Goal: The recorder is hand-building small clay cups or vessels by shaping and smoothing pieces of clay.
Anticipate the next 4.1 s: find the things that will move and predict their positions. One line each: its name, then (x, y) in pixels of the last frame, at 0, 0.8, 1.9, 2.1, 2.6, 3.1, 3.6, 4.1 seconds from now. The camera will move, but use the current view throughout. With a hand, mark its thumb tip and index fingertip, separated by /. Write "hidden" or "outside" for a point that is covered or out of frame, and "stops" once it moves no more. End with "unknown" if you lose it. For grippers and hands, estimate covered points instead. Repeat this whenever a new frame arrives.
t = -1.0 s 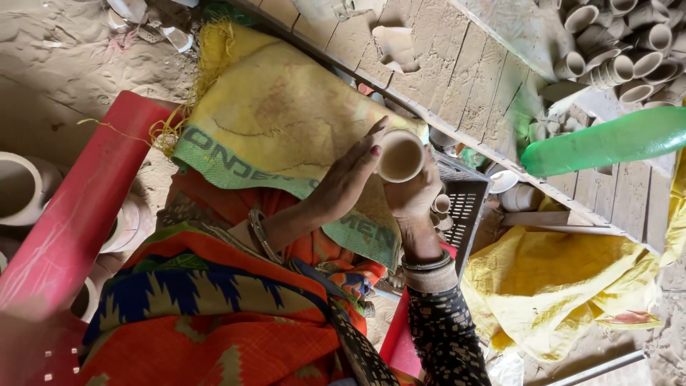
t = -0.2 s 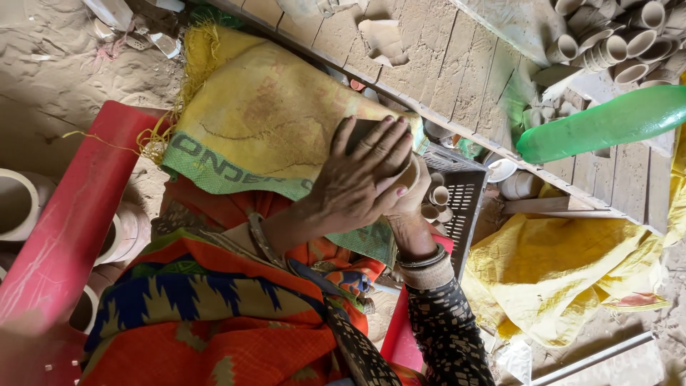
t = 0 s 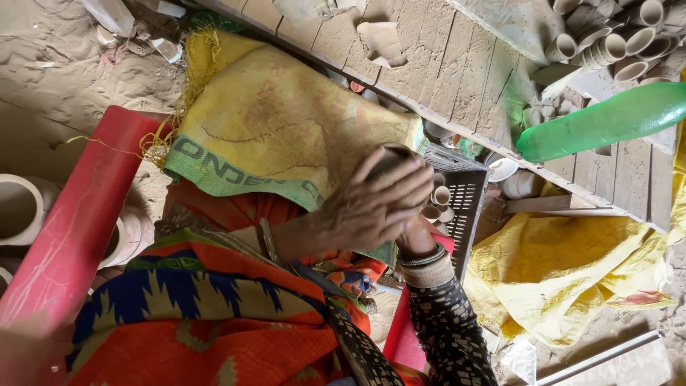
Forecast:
small clay cup: (401, 175) (405, 180) (381, 183) (389, 183) (413, 184) (363, 166) (368, 154) (349, 184)
left hand: (412, 218)/(429, 180) (392, 178)/(406, 143) (407, 168)/(410, 146) (415, 206)/(437, 168) (344, 129)/(352, 93) (343, 124)/(366, 98) (351, 148)/(360, 104) (338, 131)/(362, 108)
right hand: (413, 161)/(391, 151) (429, 167)/(402, 153) (399, 167)/(393, 162) (393, 165)/(391, 158) (440, 160)/(397, 161) (342, 184)/(373, 136) (345, 182)/(378, 136) (339, 193)/(367, 159)

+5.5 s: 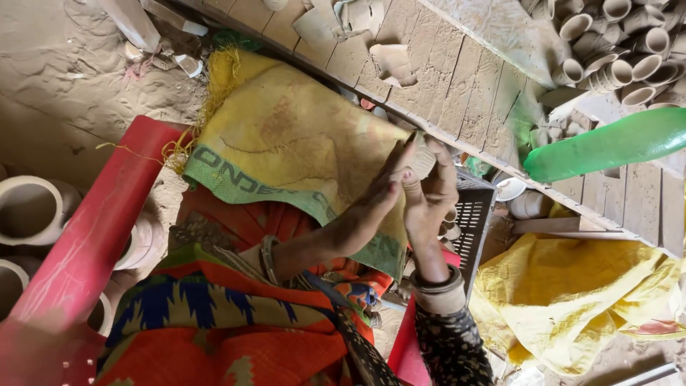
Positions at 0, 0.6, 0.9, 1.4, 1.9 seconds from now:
small clay cup: (418, 159) (362, 187) (376, 181) (406, 159) (406, 170)
left hand: (363, 139)/(386, 108) (357, 145)/(376, 124) (381, 164)/(396, 141) (387, 161)/(396, 117) (435, 209)/(454, 169)
right hand: (390, 174)/(413, 149) (355, 199)/(379, 165) (371, 181)/(389, 153) (394, 187)/(403, 151) (433, 182)/(447, 140)

